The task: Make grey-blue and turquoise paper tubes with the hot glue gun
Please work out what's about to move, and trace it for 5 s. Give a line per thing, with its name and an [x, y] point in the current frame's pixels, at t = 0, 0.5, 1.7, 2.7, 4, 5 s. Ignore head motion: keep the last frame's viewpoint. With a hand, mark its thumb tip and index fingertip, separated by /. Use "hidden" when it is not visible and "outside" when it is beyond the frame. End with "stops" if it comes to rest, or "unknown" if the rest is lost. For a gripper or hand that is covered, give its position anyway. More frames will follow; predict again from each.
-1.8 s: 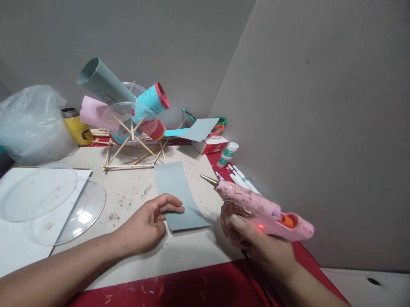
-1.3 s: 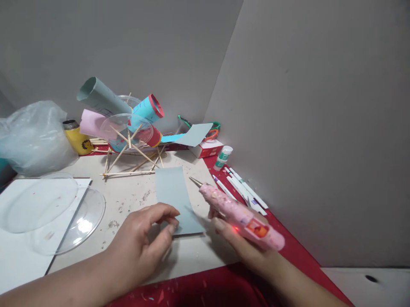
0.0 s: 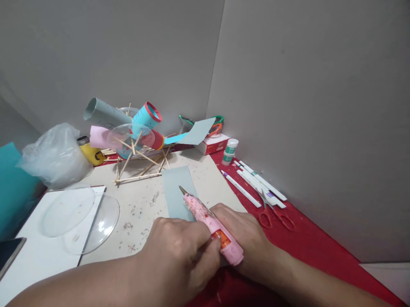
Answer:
pink hot glue gun: [210, 223] [238, 200] [210, 227] [206, 227] [217, 213] [212, 221]
grey-blue paper sheet: [177, 196] [177, 196] [171, 198] [169, 197] [165, 196] [165, 196]
left hand: [214, 242]/[208, 263] [150, 225]/[163, 219] [172, 207]/[170, 216] [170, 208]/[168, 216] [165, 203]/[163, 210] [166, 203]/[164, 211]
right hand: [207, 232]/[213, 236] [226, 205]/[227, 235] [195, 234]/[189, 225] [195, 230]/[205, 237] [206, 218]/[200, 211] [202, 224]/[196, 218]

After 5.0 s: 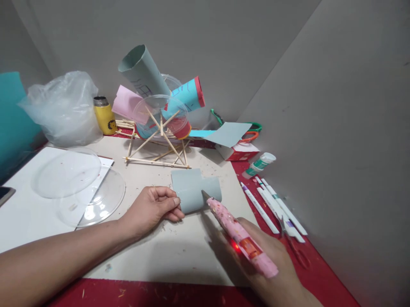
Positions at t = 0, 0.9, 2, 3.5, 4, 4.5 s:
pink hot glue gun: [236, 234] [227, 237] [245, 222] [247, 223] [245, 223] [243, 222]
right hand: [224, 234]/[214, 223] [213, 237]/[211, 236] [232, 224]/[221, 209] [228, 228]/[222, 219] unknown

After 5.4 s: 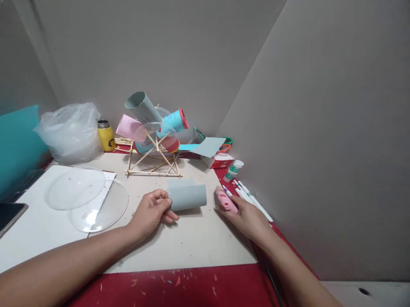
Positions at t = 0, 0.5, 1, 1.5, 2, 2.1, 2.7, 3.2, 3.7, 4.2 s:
grey-blue paper sheet: [187, 196] [198, 207] [207, 216] [208, 208] [205, 218] [205, 218] [203, 217] [202, 215] [202, 215] [201, 211]
left hand: [175, 199]/[170, 204] [178, 217]/[181, 221] [178, 237]/[195, 232] [191, 213]/[184, 222] [186, 217]/[180, 219] [185, 220]/[181, 220] [185, 219]/[180, 218] [184, 217]/[180, 214] [187, 211]/[182, 214] [185, 201]/[179, 213]
right hand: [219, 205]/[225, 207] [219, 191]/[214, 196] [215, 188]/[222, 200] [224, 197]/[220, 194] [227, 217]/[214, 210] [228, 216]/[213, 210] [228, 216]/[211, 208] [225, 219]/[210, 208] [226, 217]/[209, 207] [225, 212]/[209, 205]

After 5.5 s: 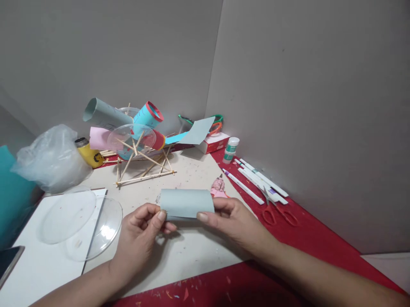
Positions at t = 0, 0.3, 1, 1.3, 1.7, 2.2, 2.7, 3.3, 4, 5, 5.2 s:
grey-blue paper sheet: [187, 204] [188, 209] [182, 209] [182, 209] [185, 211] [185, 214] [180, 213] [202, 227] [211, 241] [204, 252] [205, 251]
left hand: [169, 212]/[167, 222] [170, 212]/[168, 225] [177, 218]/[178, 226] [176, 216]/[177, 229] [177, 216]/[176, 238] [183, 229]/[182, 250] [168, 234]/[173, 239] [179, 251]/[187, 251] [203, 257]/[199, 246] [199, 267]/[193, 258] [199, 261]/[200, 252]
right hand: [197, 221]/[188, 213] [199, 219]/[190, 212] [193, 226]/[185, 220] [196, 221]/[194, 229] [195, 224]/[187, 222] [192, 232]/[189, 239] [202, 228]/[197, 222] [202, 217]/[190, 207] [211, 237]/[206, 220] [204, 258]/[201, 256] [205, 244]/[213, 250]

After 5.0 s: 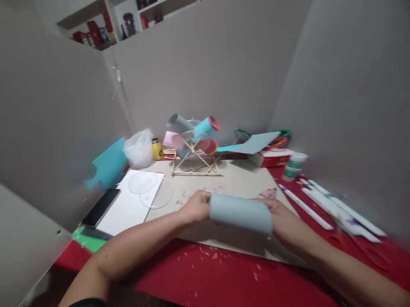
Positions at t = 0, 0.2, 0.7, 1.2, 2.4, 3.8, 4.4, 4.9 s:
grey-blue paper sheet: [240, 214] [242, 216] [244, 198] [243, 198] [239, 185] [233, 194] [231, 203] [234, 199]
left hand: [235, 216]/[231, 215] [235, 215]/[237, 215] [223, 197]/[228, 199] [226, 199]/[230, 199] [231, 195]/[225, 199] [228, 195]/[218, 204] [231, 205]/[230, 210] [227, 197]/[222, 204]
right hand: [240, 218]/[238, 221] [243, 214]/[249, 221] [248, 206]/[247, 212] unknown

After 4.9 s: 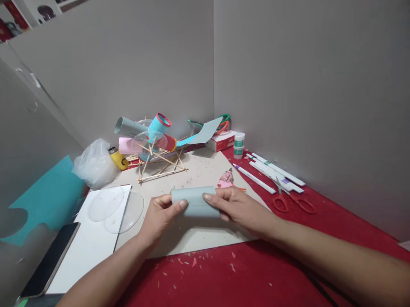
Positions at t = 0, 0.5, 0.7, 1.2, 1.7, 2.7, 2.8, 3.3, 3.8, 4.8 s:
grey-blue paper sheet: [195, 201] [201, 197] [201, 207] [198, 221] [193, 216] [197, 223] [198, 220] [199, 214] [200, 214] [188, 210]
left hand: [187, 203]/[186, 210] [175, 192]/[174, 182] [179, 203]/[177, 182] [184, 218]/[193, 208] [182, 217]/[181, 217] [189, 228]/[185, 224] [190, 224]/[185, 222] [188, 223]/[189, 229] [181, 225]/[186, 232] [188, 217]/[186, 222]
right hand: [202, 196]/[218, 214] [208, 182]/[216, 192] [204, 190]/[213, 198] [204, 187]/[213, 205] [203, 211]/[200, 215] [210, 226]/[206, 232] [210, 223]/[210, 232] [210, 221]/[214, 230] [212, 220]/[215, 226] [204, 215]/[221, 233]

